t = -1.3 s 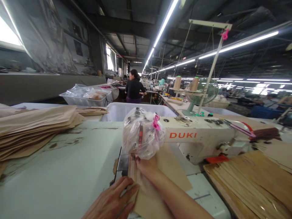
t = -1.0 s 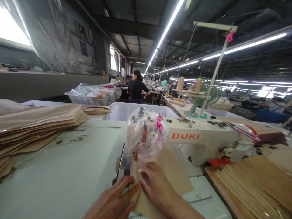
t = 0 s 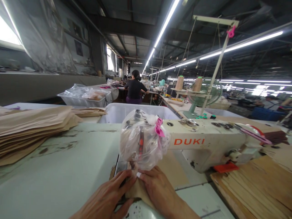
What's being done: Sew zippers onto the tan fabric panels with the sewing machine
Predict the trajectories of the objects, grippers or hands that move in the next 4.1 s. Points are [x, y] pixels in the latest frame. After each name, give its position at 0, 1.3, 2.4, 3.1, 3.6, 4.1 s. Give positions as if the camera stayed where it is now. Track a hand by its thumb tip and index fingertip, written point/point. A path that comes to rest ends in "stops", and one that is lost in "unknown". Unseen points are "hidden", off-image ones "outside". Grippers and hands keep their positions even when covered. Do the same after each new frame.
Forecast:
tan fabric panel with zipper: [161, 175] [159, 178] [158, 184] [155, 185] [155, 180] [156, 179]
left hand: [127, 198]/[137, 179] [124, 184]/[132, 176] [125, 175]/[134, 176] [127, 179]/[138, 177] unknown
right hand: [139, 182]/[133, 177] [143, 178]/[136, 174] [140, 176]/[136, 175] [141, 175]/[137, 175] [143, 173]/[137, 171] [144, 172]/[142, 175]

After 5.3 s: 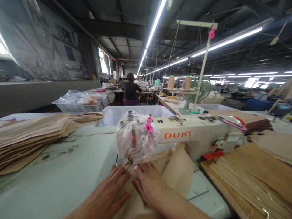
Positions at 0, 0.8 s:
tan fabric panel with zipper: [167, 179] [167, 173]

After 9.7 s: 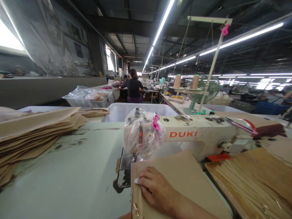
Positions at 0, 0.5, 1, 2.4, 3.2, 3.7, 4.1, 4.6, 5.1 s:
tan fabric panel with zipper: [176, 186] [177, 186] [163, 169] [177, 182] [180, 190] [181, 188] [181, 185] [178, 177] [177, 174]
plain tan fabric panel: hidden hidden hidden hidden [97, 198] [98, 195] [101, 188] [106, 169] [108, 162]
right hand: [141, 186]/[135, 185] [138, 185]/[133, 178] [140, 186]/[132, 180] [141, 203]/[133, 187] [146, 204]/[135, 180] [146, 205]/[135, 181] [148, 174]/[140, 169] [142, 172]/[136, 162] [142, 173]/[135, 163]

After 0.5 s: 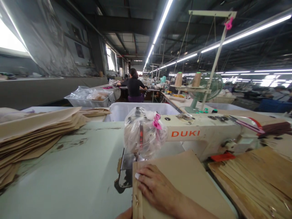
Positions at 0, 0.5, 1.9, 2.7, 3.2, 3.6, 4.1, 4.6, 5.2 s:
tan fabric panel with zipper: [178, 186] [163, 168] [177, 182] [181, 190] [182, 188] [182, 184] [178, 177] [177, 174] [177, 177]
plain tan fabric panel: hidden hidden hidden [93, 203] [94, 199] [97, 191] [103, 172] [105, 164] [101, 181]
right hand: [137, 186]/[132, 179] [140, 187]/[132, 181] [140, 205]/[132, 189] [145, 206]/[134, 182] [145, 207]/[134, 183] [147, 175]/[139, 169] [141, 173]/[135, 163] stops

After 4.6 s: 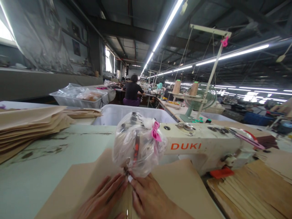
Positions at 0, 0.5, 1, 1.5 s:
tan fabric panel with zipper: [173, 190] [173, 194] [172, 209] [167, 202]
plain tan fabric panel: [87, 189] [82, 204] hidden hidden

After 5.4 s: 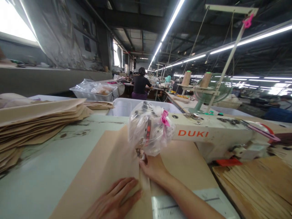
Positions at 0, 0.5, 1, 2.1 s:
tan fabric panel with zipper: [176, 167] [176, 164] [176, 160] [172, 152]
plain tan fabric panel: [105, 176] [101, 183] hidden [112, 152]
left hand: [132, 216]/[144, 194] outside/[147, 196] unknown

